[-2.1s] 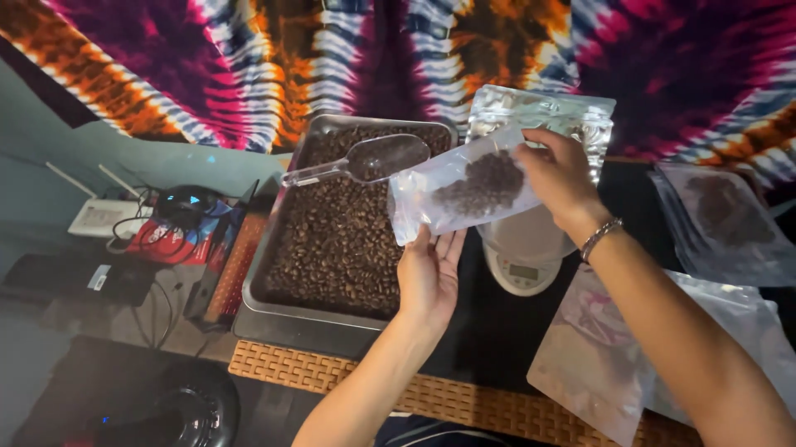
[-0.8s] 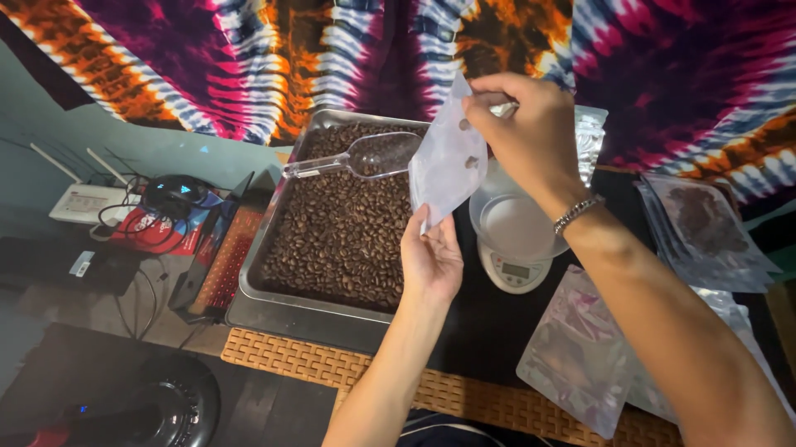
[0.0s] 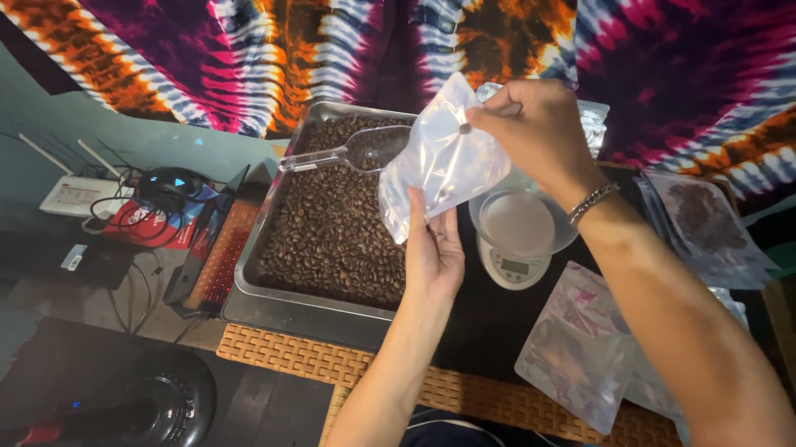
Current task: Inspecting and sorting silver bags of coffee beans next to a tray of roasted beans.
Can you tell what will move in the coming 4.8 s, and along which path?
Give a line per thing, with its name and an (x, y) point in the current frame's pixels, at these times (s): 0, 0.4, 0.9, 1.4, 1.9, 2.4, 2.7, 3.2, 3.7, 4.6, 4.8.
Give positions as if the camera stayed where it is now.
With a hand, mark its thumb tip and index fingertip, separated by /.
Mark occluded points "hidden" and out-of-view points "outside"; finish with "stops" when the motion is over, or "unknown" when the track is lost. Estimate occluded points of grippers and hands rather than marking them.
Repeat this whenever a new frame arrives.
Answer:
silver zip pouch with clear front: (444, 161) (444, 162) (426, 175) (458, 170) (484, 200) (499, 240) (519, 253) (544, 262) (630, 279) (746, 363) (727, 358)
silver zip pouch with clear front: (577, 346) (577, 346) (577, 346) (577, 346) (577, 346) (577, 346) (577, 346) (577, 346) (577, 346) (645, 325) (655, 314)
left hand: (411, 193)/(428, 178) (412, 197)/(429, 184) (428, 175)/(451, 186) (414, 179)/(435, 177) (452, 149)/(452, 142) (490, 183)/(483, 198) (504, 202)/(493, 221) (540, 220)/(521, 239) (540, 236)/(551, 243) (615, 354)/(597, 308) (651, 343)/(616, 329)
right hand: (469, 114)/(482, 122) (472, 105)/(490, 115) (486, 126)/(491, 124) (507, 142)/(523, 131) (519, 195)/(548, 167) (530, 191)/(540, 215) (541, 203)/(549, 230) (525, 215)/(537, 219) (657, 235)/(667, 248) (787, 327)/(786, 320) (730, 324)/(783, 305)

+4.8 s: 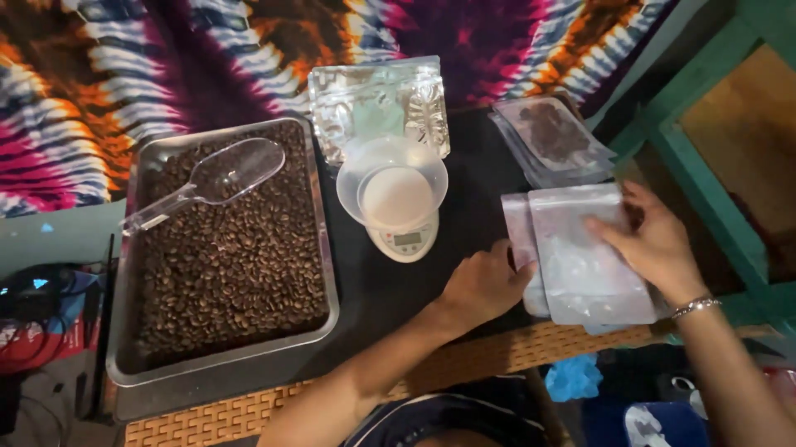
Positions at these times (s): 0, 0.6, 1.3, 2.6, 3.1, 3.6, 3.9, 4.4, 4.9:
silver zip pouch with clear front: (590, 256) (557, 255) (565, 222) (571, 243) (588, 245) (546, 277) stops
stack of empty silver pouches: (585, 273) (546, 249) (567, 214) (570, 249) (591, 250) (547, 281) stops
silver zip pouch with clear front: (552, 133) (552, 133) (552, 133) (552, 133) (552, 133) (520, 137) (397, 202) (366, 265) (377, 208)
left hand: (533, 266)/(508, 263) (520, 264)/(484, 216) (539, 230)/(511, 204) (534, 244)/(506, 210) (556, 287)/(532, 224) (447, 235)/(457, 215) (356, 211)/(372, 179) (353, 234)/(341, 241) (359, 196)/(355, 233)
right hand: (587, 223)/(623, 190) (560, 239)/(584, 212) (572, 208)/(597, 188) (585, 215)/(592, 230) (568, 182)/(577, 128) (566, 181)/(561, 160) (435, 295)/(418, 277) (381, 192)/(376, 190) (364, 189)/(389, 192)

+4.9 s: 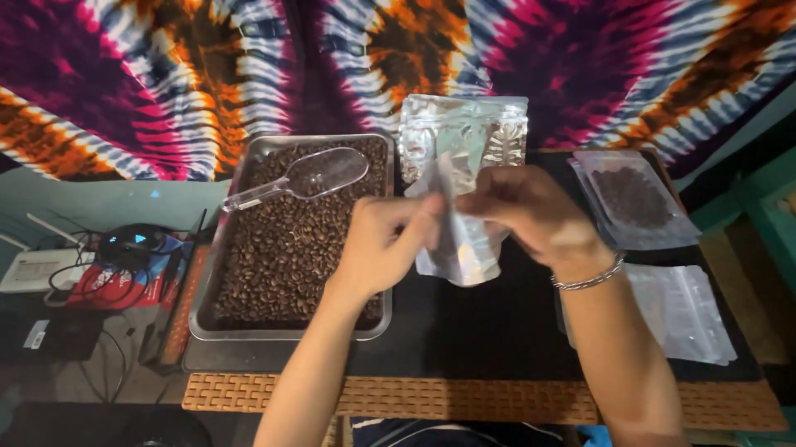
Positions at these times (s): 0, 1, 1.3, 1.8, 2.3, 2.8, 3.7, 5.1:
silver zip pouch with clear front: (456, 223) (473, 301) (464, 296) (460, 296) (458, 308) (459, 301) (470, 263) (434, 211)
left hand: (449, 208)/(435, 241) (469, 255)/(451, 291) (453, 259)/(440, 286) (469, 275)/(454, 297) (471, 291)/(442, 305) (472, 288)/(448, 303) (460, 236)/(459, 209) (387, 178)/(404, 177)
right hand: (451, 204)/(472, 211) (448, 278)/(472, 282) (465, 271)/(468, 290) (464, 273)/(494, 312) (472, 298)/(503, 315) (470, 289)/(502, 312) (514, 249)/(496, 257) (482, 249)/(496, 216)

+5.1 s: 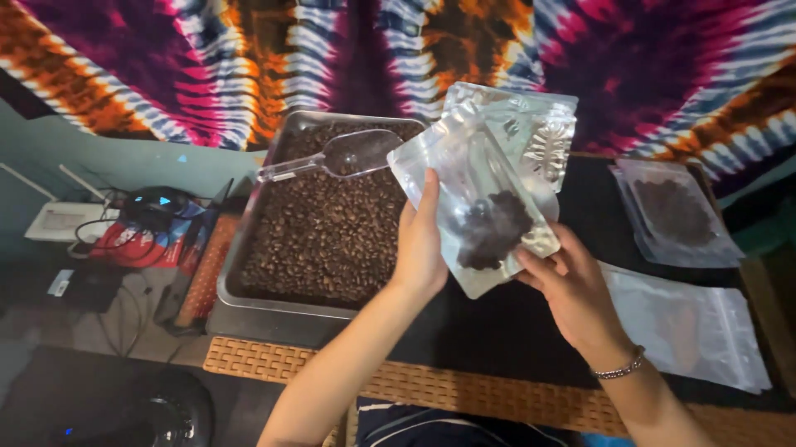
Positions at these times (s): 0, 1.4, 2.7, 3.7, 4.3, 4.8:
silver zip pouch with clear front: (475, 202) (405, 147) (399, 156) (460, 198) (677, 268) (718, 318)
left hand: (437, 162)/(448, 165) (404, 174)/(420, 170) (426, 175)/(439, 169) (428, 168)/(440, 164) (426, 161)/(444, 164) (497, 201)/(505, 190)
right hand: (519, 247)/(535, 214) (444, 89)/(442, 79) (465, 95)/(446, 77) (551, 184)/(553, 178) (752, 306)/(791, 287) (732, 308)/(761, 305)

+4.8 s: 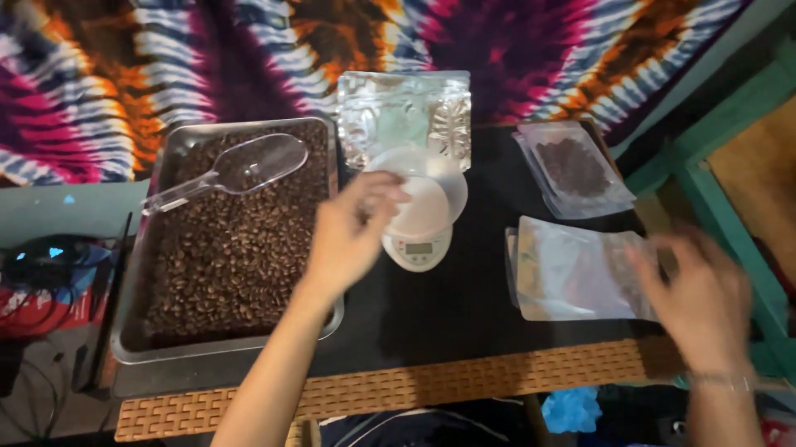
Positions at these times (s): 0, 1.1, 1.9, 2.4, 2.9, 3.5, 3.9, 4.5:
silver zip pouch with clear front: (573, 168) (485, 208) (407, 147) (428, 197) (431, 176) (456, 207) (434, 202) (427, 214)
left hand: (393, 197)/(401, 183) (460, 222)/(470, 209) (377, 149)/(370, 158) (411, 181)/(390, 215) (414, 188)/(384, 203) (428, 229)/(413, 131) (424, 184)/(441, 191) (406, 209)/(474, 179)
right hand: (630, 253)/(654, 244) (528, 221)/(536, 192) (435, 160)/(440, 166) (410, 215)/(436, 215) (459, 163)/(469, 181) (469, 177)/(495, 166) (485, 181)/(462, 174) (471, 146)/(474, 158)

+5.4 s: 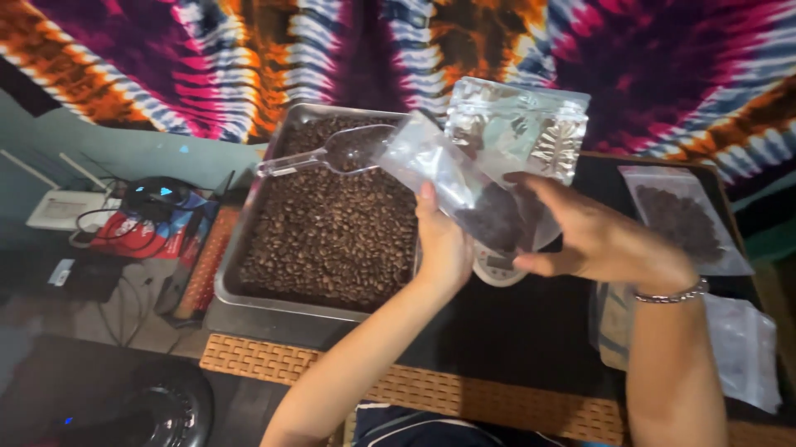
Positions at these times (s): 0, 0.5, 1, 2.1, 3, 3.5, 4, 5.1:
silver zip pouch with clear front: (463, 189) (458, 180) (470, 167) (453, 141) (401, 158) (440, 140) (462, 152) (463, 167)
left hand: (446, 183)/(455, 168) (419, 186)/(443, 168) (422, 182)/(437, 184) (433, 197)/(426, 192) (460, 162)/(468, 159) (417, 167)/(439, 166) (402, 172)/(419, 158) (409, 161)/(423, 156)
right hand: (514, 267)/(502, 182) (526, 175)/(531, 146) (533, 126)/(531, 107) (487, 76)/(477, 37) (457, 130)/(471, 149) (494, 118)/(505, 151) (518, 140)/(527, 168) (523, 155)/(529, 173)

